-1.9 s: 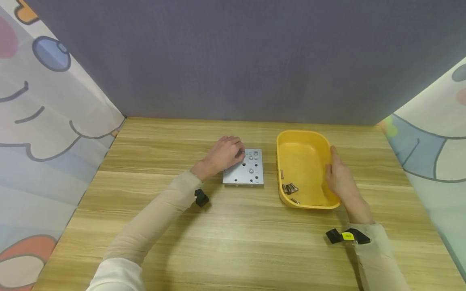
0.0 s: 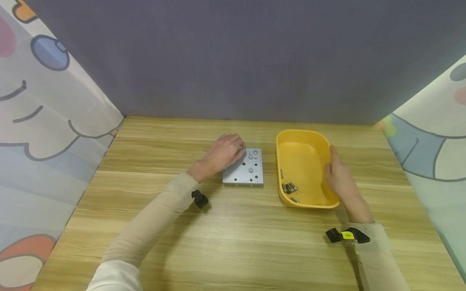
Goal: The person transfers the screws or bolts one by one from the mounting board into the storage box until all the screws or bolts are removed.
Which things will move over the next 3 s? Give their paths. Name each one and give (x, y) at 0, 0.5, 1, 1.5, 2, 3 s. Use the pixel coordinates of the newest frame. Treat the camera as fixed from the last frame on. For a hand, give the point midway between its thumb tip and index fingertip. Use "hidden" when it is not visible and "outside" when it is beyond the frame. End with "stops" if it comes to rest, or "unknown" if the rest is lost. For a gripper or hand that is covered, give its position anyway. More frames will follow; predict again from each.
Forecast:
silver metal bolt: (242, 149) (241, 147) (242, 146) (247, 147) (250, 147) (267, 146)
left hand: (244, 149) (243, 148) (243, 147) (248, 147) (252, 147) (270, 147)

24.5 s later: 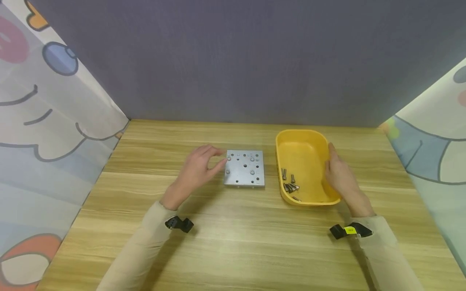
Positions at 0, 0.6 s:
left hand: (223, 158) (211, 161)

